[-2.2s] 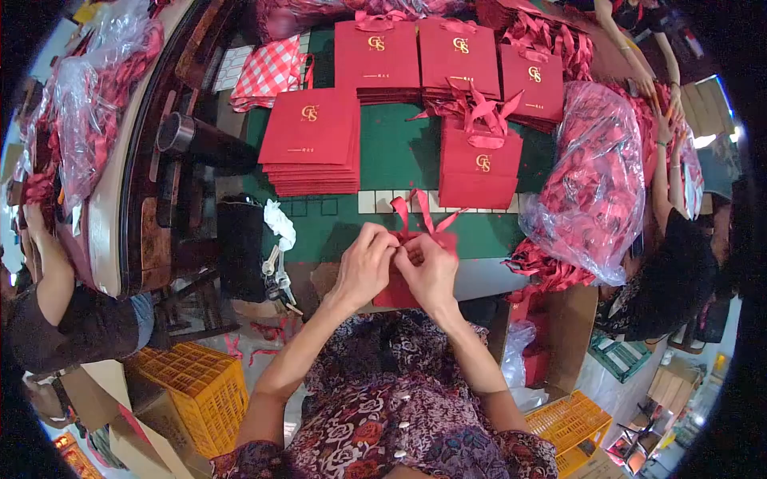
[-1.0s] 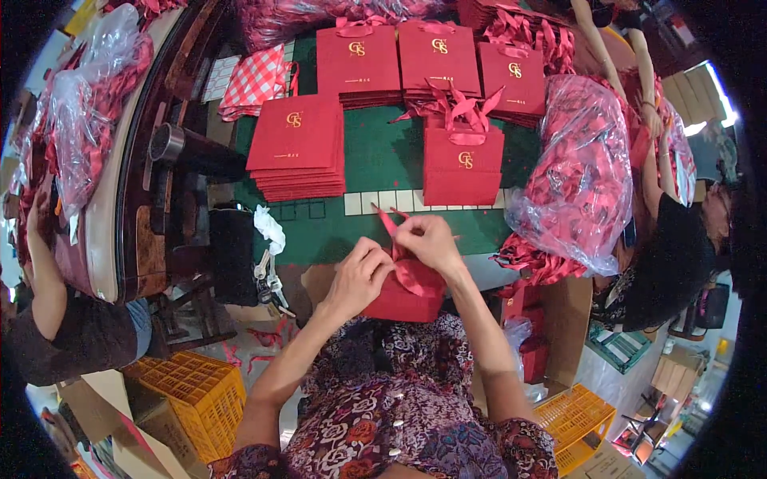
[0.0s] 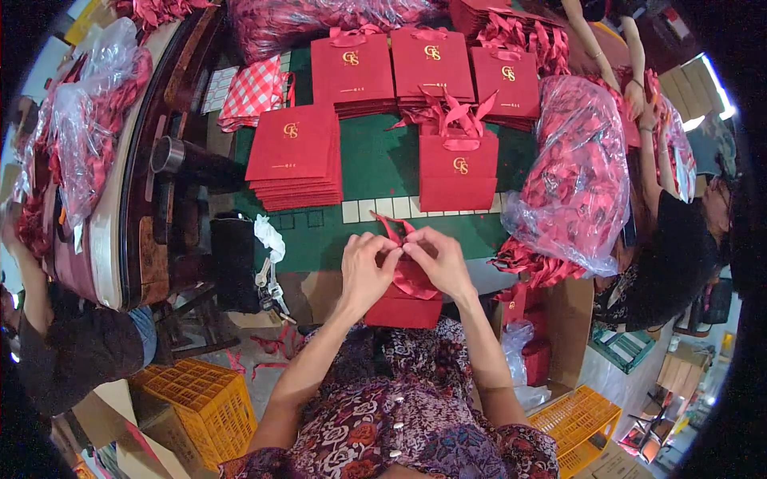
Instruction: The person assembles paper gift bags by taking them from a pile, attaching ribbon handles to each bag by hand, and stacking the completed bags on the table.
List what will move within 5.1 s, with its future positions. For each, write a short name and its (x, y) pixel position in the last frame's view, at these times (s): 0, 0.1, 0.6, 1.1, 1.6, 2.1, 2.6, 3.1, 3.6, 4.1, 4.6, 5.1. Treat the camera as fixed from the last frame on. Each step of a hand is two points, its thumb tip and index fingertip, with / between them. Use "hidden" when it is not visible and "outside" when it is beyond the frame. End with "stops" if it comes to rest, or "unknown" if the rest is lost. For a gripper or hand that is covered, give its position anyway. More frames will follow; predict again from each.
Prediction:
red paper gift bag: (405, 293) (405, 293) (407, 279) (406, 293) (455, 167) (460, 177) stops
red paper gift bag: (290, 143) (290, 143) (290, 143) (290, 143) (290, 143) (290, 143) (305, 177) (371, 267) (385, 274) (390, 284) (387, 292) (384, 294)
red satin ribbon: (411, 285) (411, 284) (419, 280) (419, 267) (458, 139) (464, 151) stops
red satin ribbon: hidden hidden hidden hidden hidden hidden (518, 262) (477, 277) (477, 278) (479, 278) (477, 296) (418, 288)
left hand: (396, 251)/(390, 251) (397, 252)/(391, 249) (400, 281)/(382, 238) (389, 291)/(380, 253) (439, 177)/(417, 138) (391, 206)/(375, 170) (320, 219)/(328, 198) (384, 308)/(396, 293) (392, 263)/(384, 233) (393, 265)/(397, 249) (397, 269)/(391, 257) (404, 286)/(405, 280)
right hand: (407, 246)/(409, 241) (408, 246)/(408, 241) (426, 230)/(424, 233) (450, 215)/(452, 204) (477, 277)/(480, 270) (494, 267)/(497, 264) (458, 268)/(461, 263) (416, 275)/(419, 269) (411, 260)/(414, 256) (411, 261)/(415, 259) (412, 261)/(414, 253) (413, 278)/(410, 274)

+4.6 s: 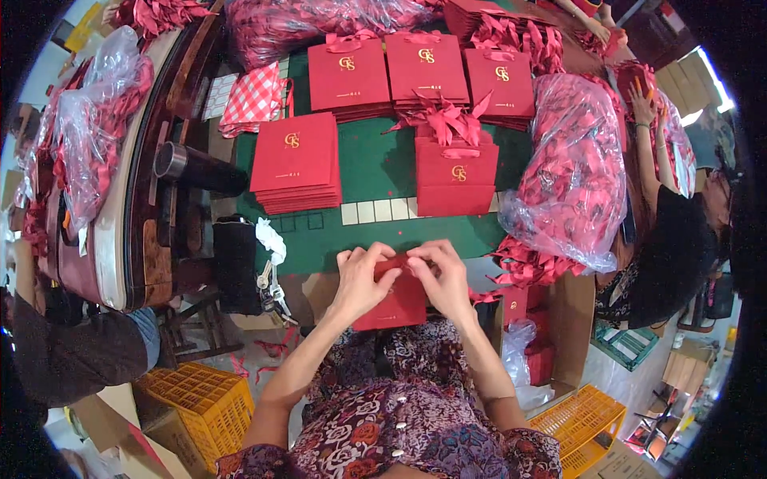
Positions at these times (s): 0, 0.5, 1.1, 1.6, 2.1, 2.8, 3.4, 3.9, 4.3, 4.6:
red paper gift bag: (387, 292) (384, 294) (388, 287) (385, 282) (388, 277) (388, 277) (399, 280) (403, 283) (402, 283) (411, 279)
red satin ribbon: (477, 295) (418, 288) (414, 280) (417, 266) (423, 283) (431, 262) (439, 255) (436, 258) (435, 256) (441, 255)
left hand: (397, 270)/(391, 258) (404, 286)/(405, 280) (400, 268)/(390, 261) (400, 264)/(393, 251) (392, 307)/(392, 303) (383, 279)/(380, 272) (377, 272)/(371, 243) (381, 267)/(379, 254) (379, 266)/(380, 259) (386, 264)/(385, 259)
right hand: (412, 261)/(414, 253) (413, 278)/(410, 274) (429, 274)/(432, 270) (418, 273)/(420, 278) (443, 251)/(448, 258) (395, 290)/(398, 282) (400, 269)/(405, 263) (393, 266)/(400, 265) (389, 268)/(398, 267) (396, 263)/(402, 260)

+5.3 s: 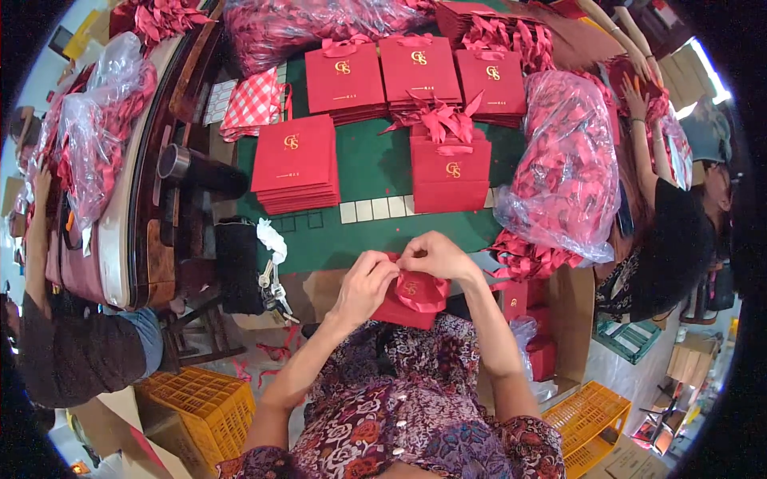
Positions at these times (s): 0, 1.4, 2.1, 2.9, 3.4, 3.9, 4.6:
red paper gift bag: (407, 293) (406, 290) (414, 279) (378, 254) (392, 265) (398, 276) (397, 286)
red satin ribbon: (422, 303) (429, 270) (446, 222) (405, 209) (415, 215) (411, 218) (400, 228)
red satin ribbon: hidden hidden hidden hidden (503, 282) (489, 306) (473, 305)
left hand: (395, 274)/(393, 270) (405, 246)/(398, 245) (395, 291)/(388, 254) (370, 289)/(383, 264) (388, 268)/(393, 245) (404, 264)/(405, 234) (402, 269)/(404, 255)
right hand: (403, 263)/(404, 264) (413, 240)/(414, 241) (459, 200)/(458, 204) (479, 305)/(475, 295) (481, 304)/(476, 293) (425, 313)/(426, 301) (418, 269)/(423, 269)

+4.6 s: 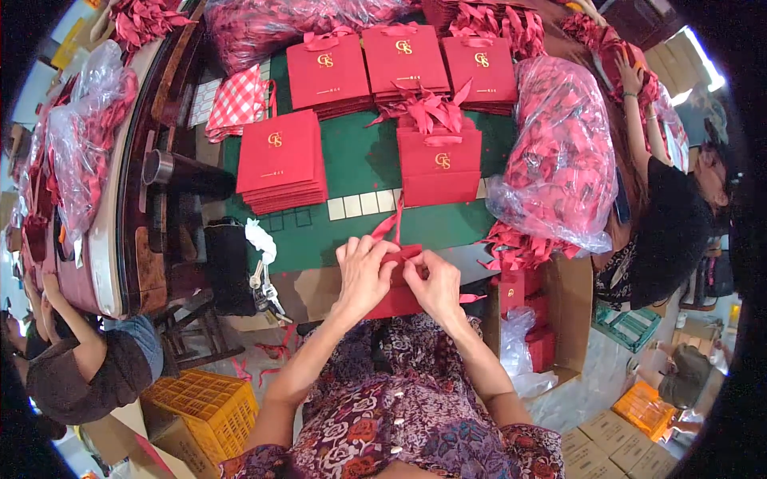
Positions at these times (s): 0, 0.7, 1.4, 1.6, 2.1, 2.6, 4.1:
red satin ribbon: (467, 298) (467, 298) (417, 281) (422, 283) (408, 263) (421, 273) (420, 239)
left hand: (394, 265)/(394, 250) (388, 263)/(389, 256) (394, 270)/(401, 268) (403, 272)/(403, 269) (390, 246)/(385, 240) (432, 295)/(416, 268) (364, 258)/(361, 237)
right hand: (410, 263)/(415, 264) (398, 262)/(404, 257) (404, 261)/(401, 260) (412, 234)/(414, 236) (422, 285)/(434, 279) (414, 244)/(422, 250) (387, 262)/(394, 258)

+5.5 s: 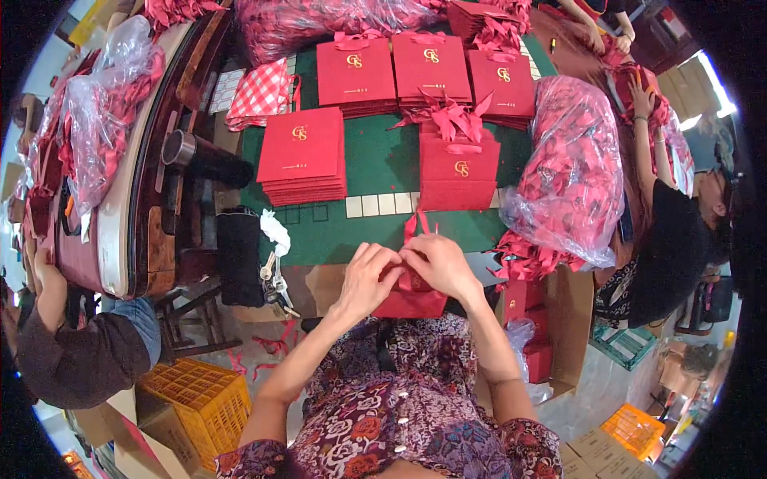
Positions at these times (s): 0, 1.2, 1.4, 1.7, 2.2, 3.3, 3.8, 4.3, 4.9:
red paper gift bag: (410, 287) (409, 291) (409, 289) (410, 287) (419, 261) (455, 175) (463, 180) stops
red paper gift bag: (300, 144) (300, 144) (300, 144) (300, 144) (300, 144) (300, 144) (300, 144) (309, 167) (380, 263)
red satin ribbon: (416, 224) (417, 230) (416, 229) (418, 223) (427, 220) (449, 125) hidden hidden hidden
red satin ribbon: (410, 281) (428, 289) (427, 287) (424, 290) (432, 269) (457, 146) (468, 158) stops
left hand: (399, 270)/(393, 261) (400, 248)/(388, 246) (400, 248)/(391, 247) (409, 253)/(404, 250) (408, 267)/(397, 227) (438, 195)/(419, 162) (423, 204)/(398, 170) (330, 206)/(329, 171) (400, 298)/(406, 272)
right hand: (407, 253)/(408, 250) (437, 236)/(447, 239) (436, 236)/(441, 237) (420, 245)/(417, 238) (443, 221)/(438, 220) (465, 280)/(464, 273) (488, 275)/(493, 271) (438, 258)/(442, 254) (433, 252)/(436, 248)

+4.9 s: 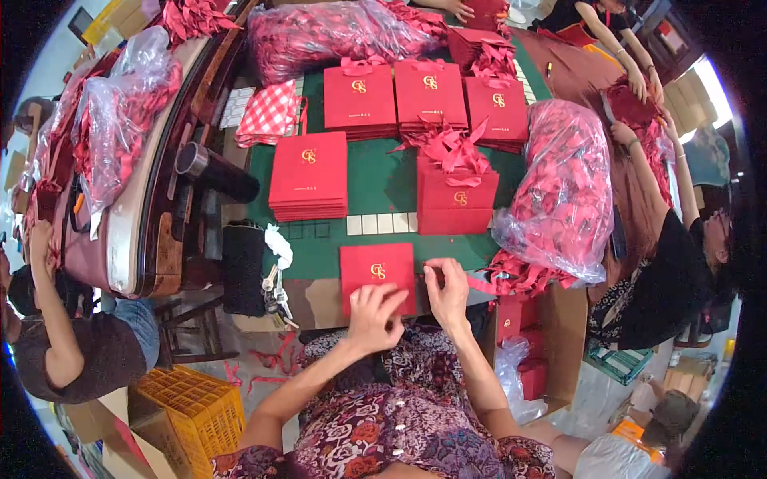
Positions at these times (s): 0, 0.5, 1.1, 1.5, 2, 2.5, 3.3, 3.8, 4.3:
red paper gift bag: (378, 279) (386, 285) (389, 286) (391, 286) (390, 289) (386, 280) (391, 281) (394, 279) (396, 276)
red satin ribbon: (482, 285) (477, 288) (478, 289) (479, 289) (481, 290) (443, 291) (416, 268) (423, 269) (419, 275)
left hand: (396, 314)/(403, 289) (394, 271)/(389, 248) (395, 271)/(396, 260) (394, 269)/(394, 257) (396, 271)/(399, 260) (403, 274)/(412, 269) (404, 263)/(398, 255) (424, 281)/(417, 265) (384, 302)/(386, 299)
right hand: (429, 270)/(432, 266) (409, 264)/(412, 261) (408, 266)/(413, 264) (409, 266)/(415, 261) (414, 263)/(418, 257) (417, 266)/(415, 263) (434, 272)/(433, 263) (420, 253)/(423, 252) (441, 247)/(449, 241)

